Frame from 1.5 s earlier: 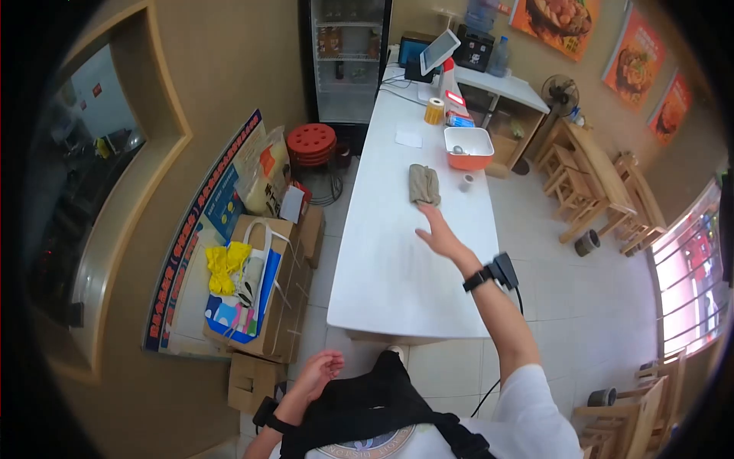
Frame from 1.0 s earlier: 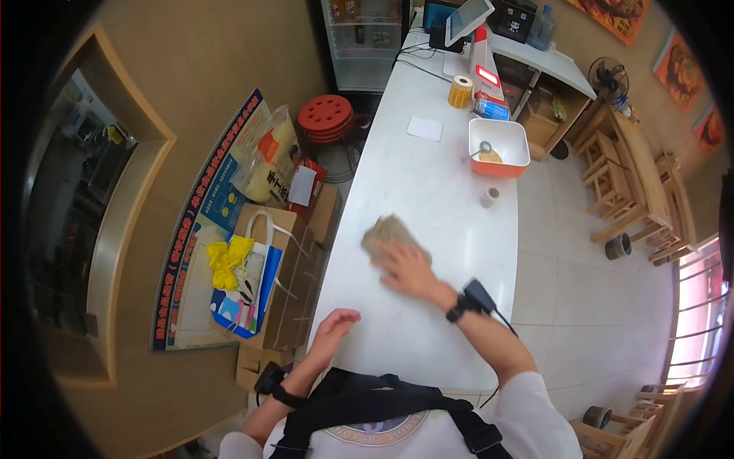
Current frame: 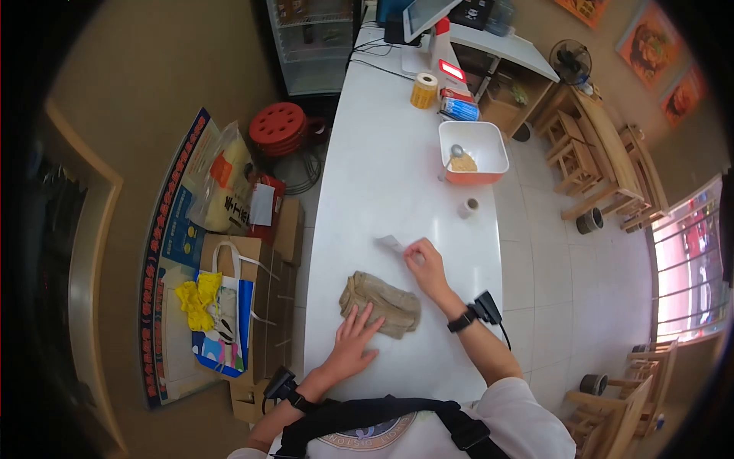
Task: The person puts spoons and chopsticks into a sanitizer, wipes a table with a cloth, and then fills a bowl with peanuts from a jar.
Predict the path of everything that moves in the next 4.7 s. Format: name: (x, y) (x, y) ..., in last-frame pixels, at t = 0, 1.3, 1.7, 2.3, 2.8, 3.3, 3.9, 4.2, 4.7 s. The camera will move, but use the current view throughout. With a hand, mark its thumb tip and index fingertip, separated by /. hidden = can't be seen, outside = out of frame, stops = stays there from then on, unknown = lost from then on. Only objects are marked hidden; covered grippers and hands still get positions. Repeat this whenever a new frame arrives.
olive-grey wiping cloth: (381, 304) (427, 190) (409, 161) (466, 224) (372, 376) (445, 233) (425, 148) stops
white paper slip: (391, 244) (325, 367) (323, 367) hidden hidden hidden hidden hidden hidden
small white paper roll: (468, 208) (415, 178) (385, 153) (386, 174) stops
orange and white square bowl: (473, 153) (473, 153) (473, 153) (473, 153) (473, 153) (473, 153) (473, 153) (472, 149) (456, 269)
long metal spoon: (451, 160) (451, 160) (451, 160) (451, 160) (451, 160) (451, 160) (451, 160) (452, 158) (433, 303)
left hand: (375, 351)/(383, 318) (325, 376)/(325, 363) (323, 379)/(322, 369) (351, 433)/(373, 421) (386, 436)/(381, 428) (370, 432)/(367, 426) (340, 425)/(349, 423) (358, 411)/(363, 401) (353, 439)/(356, 430)
right hand: (407, 261)/(408, 251) (415, 200)/(431, 179) (403, 181)/(406, 162) (465, 249)/(467, 228) (391, 400)/(371, 386) (423, 265)/(431, 241) (438, 212)/(453, 195) (488, 160)/(479, 162) (480, 299)/(468, 289)

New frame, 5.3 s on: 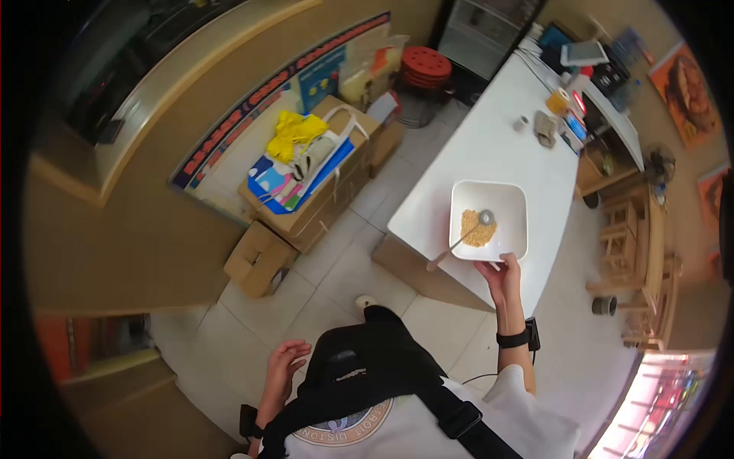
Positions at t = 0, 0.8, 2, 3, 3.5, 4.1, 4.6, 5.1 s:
orange and white square bowl: (489, 221) (308, 233) (108, 393) hidden hidden hidden hidden (37, 232)
long metal spoon: (460, 240) (301, 269) (117, 389) hidden hidden hidden hidden hidden
left hand: (293, 350)/(302, 343) (262, 319)/(264, 305) (112, 428)/(111, 418) unknown
right hand: (502, 255)/(496, 246) (348, 251)/(342, 230) (87, 368)/(87, 369) unknown

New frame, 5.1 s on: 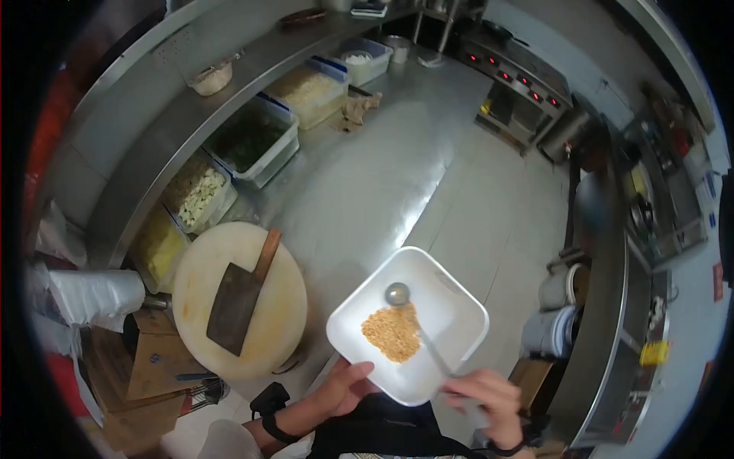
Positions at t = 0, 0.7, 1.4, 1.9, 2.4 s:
orange and white square bowl: (408, 326) (429, 164) (414, 107) (411, 101) (411, 101)
long metal spoon: (434, 352) (454, 168) (430, 94) (426, 80) (426, 80)
left hand: (369, 364)/(379, 341) (440, 185)/(436, 181) (439, 117)/(432, 121) unknown
right hand: (450, 397)/(449, 383) (562, 98)/(556, 89) outside unknown

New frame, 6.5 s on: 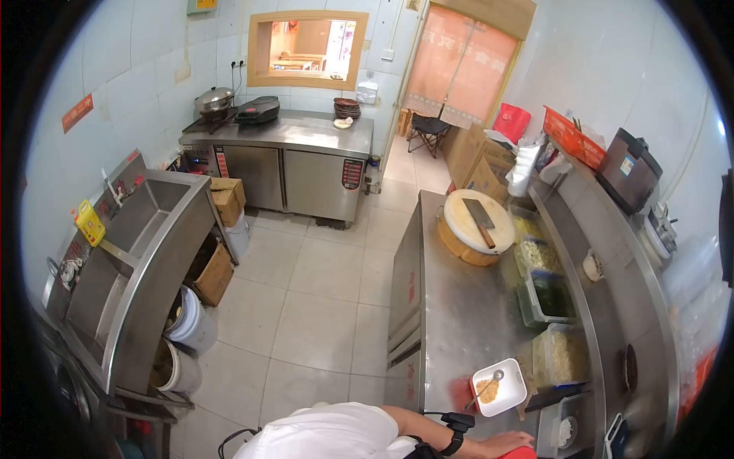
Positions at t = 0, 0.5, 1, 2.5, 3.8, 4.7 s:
large plastic peanut jar: hidden hidden outside (518, 423) (518, 421) outside

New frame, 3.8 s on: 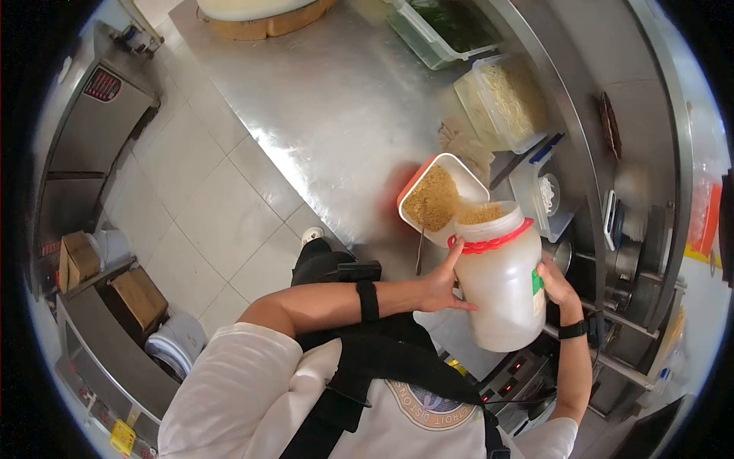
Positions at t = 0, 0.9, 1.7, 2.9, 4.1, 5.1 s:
large plastic peanut jar: (499, 278) (464, 287) (486, 301) (493, 310) (485, 309) (499, 302)
red jar lid: hidden (516, 304) (558, 340) (531, 328) (531, 332) (554, 338)
left hand: (458, 236)/(481, 255) (503, 335)/(500, 288) (510, 354)/(538, 306) unknown
right hand: (539, 266)/(528, 249) (506, 309)/(535, 291) (542, 357)/(580, 324) (513, 342)/(526, 315) (517, 361)/(532, 337) (550, 348)/(554, 346)

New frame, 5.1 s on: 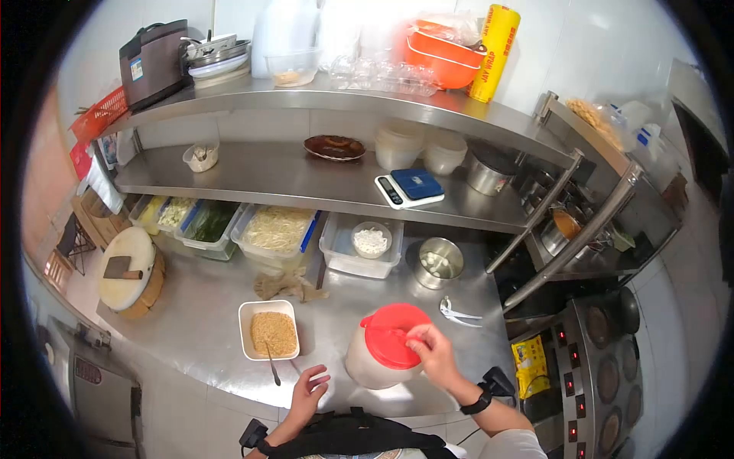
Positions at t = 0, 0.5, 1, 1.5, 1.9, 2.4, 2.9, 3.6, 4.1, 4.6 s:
orange and white square bowl: (270, 330) (270, 330) (270, 330) (270, 330) (270, 330) (259, 347) (176, 415) (116, 419) (81, 401) hidden
long metal spoon: (271, 360) (271, 360) (272, 357) (260, 359) (260, 361) (262, 380) (185, 437) (142, 443) hidden hidden
large plastic peanut jar: (384, 349) (580, 186) (540, 75) (501, 98) (501, 98) (501, 98) hidden hidden hidden hidden
red jar lid: (398, 334) (604, 109) (547, 39) hidden hidden hidden hidden hidden hidden hidden
crumpled brown rag: (287, 286) (287, 286) (287, 286) (287, 286) (287, 286) (287, 286) (271, 287) (158, 302) hidden hidden
left hand: (327, 386)/(322, 369) (303, 380)/(303, 370) (297, 372)/(292, 366) (271, 385)/(264, 384) (237, 366)/(236, 366) (259, 378)/(262, 372) (186, 442)/(185, 435) (138, 443)/(137, 436) unknown
right hand: (411, 343)/(411, 337) (624, 78)/(639, 91) (560, 32)/(565, 36) (549, 115)/(558, 95) (530, 119)/(532, 103) (346, 369)/(339, 364) (274, 299)/(275, 286) (156, 350)/(155, 350) (81, 387)/(86, 386) (51, 324)/(55, 328)

